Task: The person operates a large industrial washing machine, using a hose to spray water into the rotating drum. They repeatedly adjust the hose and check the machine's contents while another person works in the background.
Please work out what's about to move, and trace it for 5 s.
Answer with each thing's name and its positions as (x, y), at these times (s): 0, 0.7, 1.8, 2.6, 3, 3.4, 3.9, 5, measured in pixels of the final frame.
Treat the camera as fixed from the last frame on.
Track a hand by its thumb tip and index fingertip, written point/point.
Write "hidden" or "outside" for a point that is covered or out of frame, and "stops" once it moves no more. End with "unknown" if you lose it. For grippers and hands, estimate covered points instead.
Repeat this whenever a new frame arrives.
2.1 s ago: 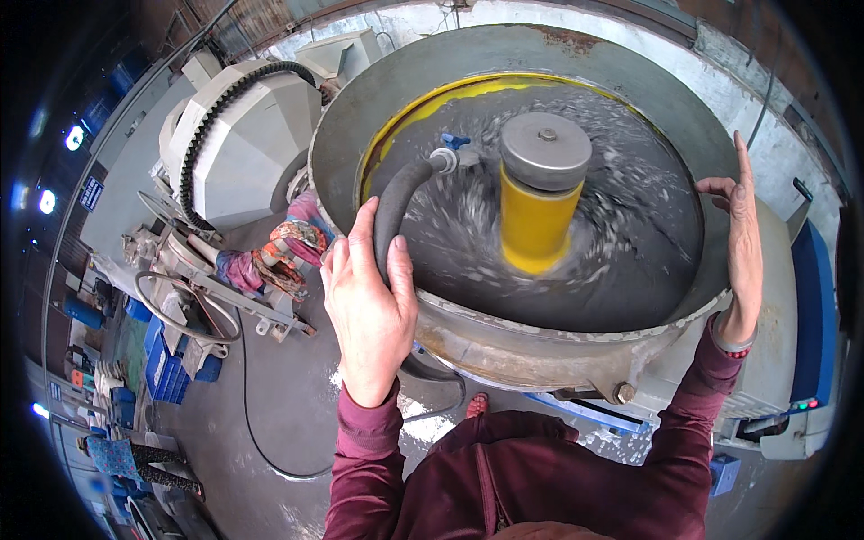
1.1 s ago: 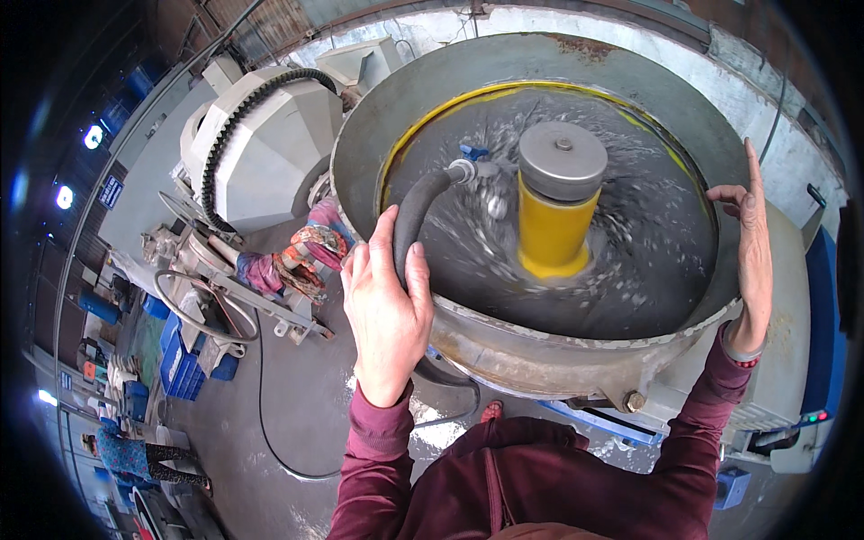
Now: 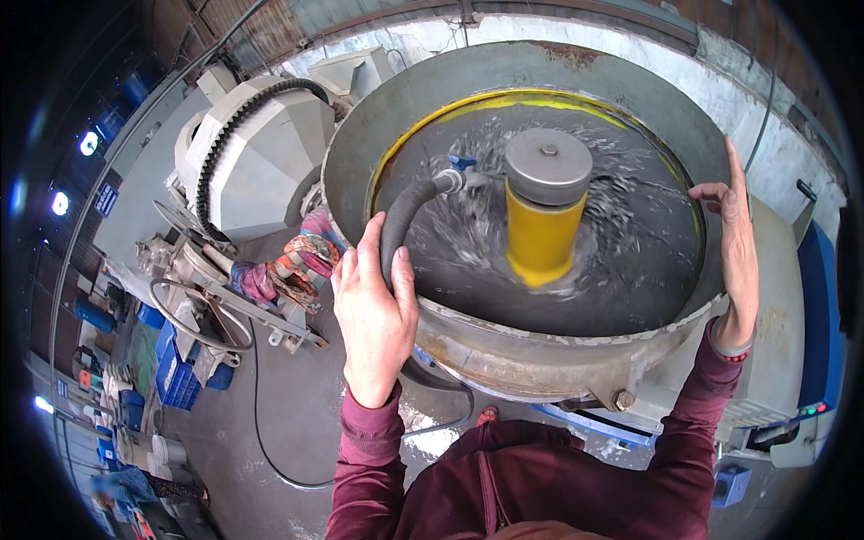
black rubber hose with blue valve: (398, 216) (396, 221) (401, 206) (396, 222) (437, 263) (430, 262) (371, 318) (359, 221)
left hand: (402, 253)/(377, 216) (397, 251)/(377, 218) (384, 253)/(368, 222) (407, 242)/(379, 221) (431, 328)/(383, 295) (432, 342)/(374, 295) (397, 351)/(348, 299) (370, 297)/(332, 261)
right hand: (734, 186)/(724, 141) (695, 202)/(691, 173) (690, 211)/(698, 162) (455, 195)/(405, 182) (495, 168)/(444, 160) (480, 164)/(426, 145) (707, 232)/(685, 163) (715, 181)/(699, 156)

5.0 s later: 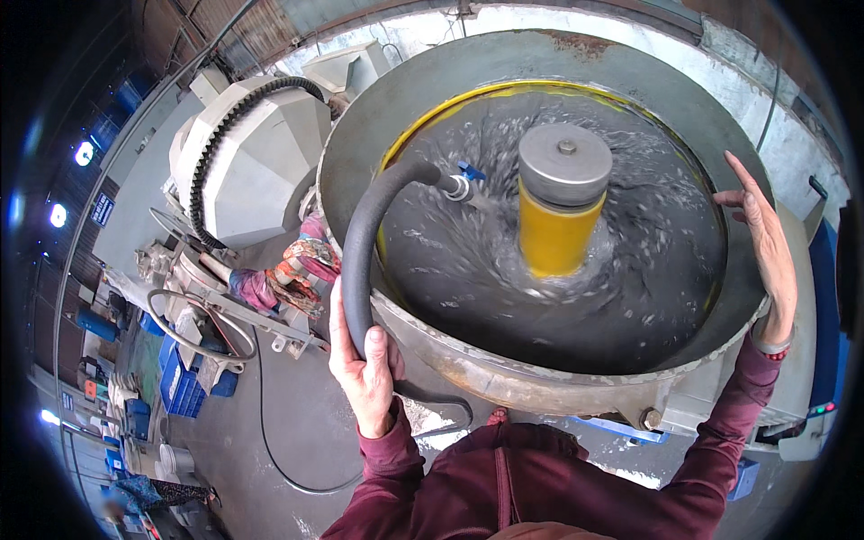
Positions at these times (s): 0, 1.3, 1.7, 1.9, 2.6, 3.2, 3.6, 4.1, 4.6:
left hand: (377, 324)/(331, 283) (351, 284)/(363, 263) (354, 283)/(359, 265) (360, 283)/(360, 261) (363, 282)/(362, 261) (364, 285)/(359, 263) (363, 281)/(362, 262) stops

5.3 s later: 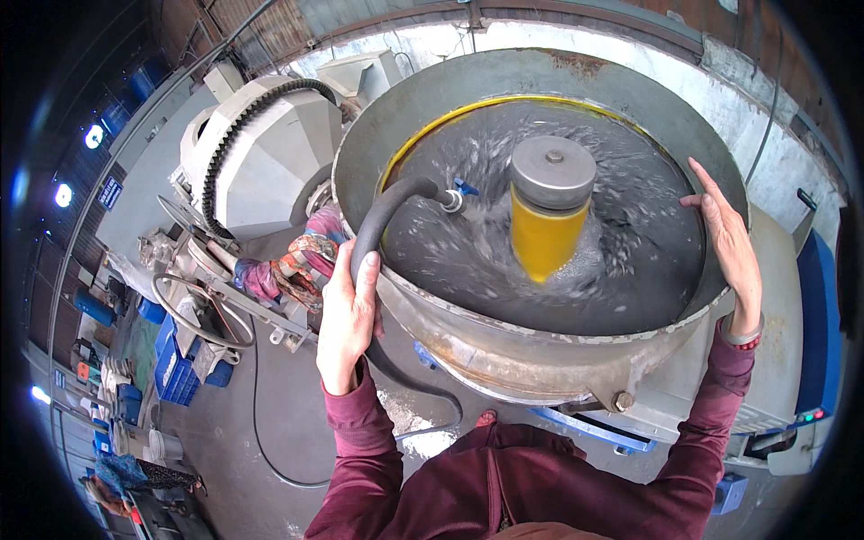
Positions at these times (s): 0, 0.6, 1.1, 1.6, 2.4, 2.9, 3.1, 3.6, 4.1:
black rubber hose with blue valve: (374, 220) (372, 222) (372, 220) (370, 223) (302, 276) (416, 272) (409, 256) (323, 291) (304, 362)
left hand: (372, 255)/(371, 245) (368, 253)/(369, 239) (369, 253)/(369, 238) (368, 252)/(370, 242) (251, 369)/(264, 295) (362, 415)/(363, 271) (340, 429)/(332, 272) (271, 469)/(240, 332) (383, 530)/(250, 431)
right hand: (706, 193)/(694, 162) (707, 193)/(692, 161) (707, 194)/(693, 161) (708, 188)/(693, 158) (428, 244)/(420, 205) (595, 259)/(584, 218) (626, 229)/(600, 183) (582, 240)/(580, 224) (418, 166)/(393, 150)

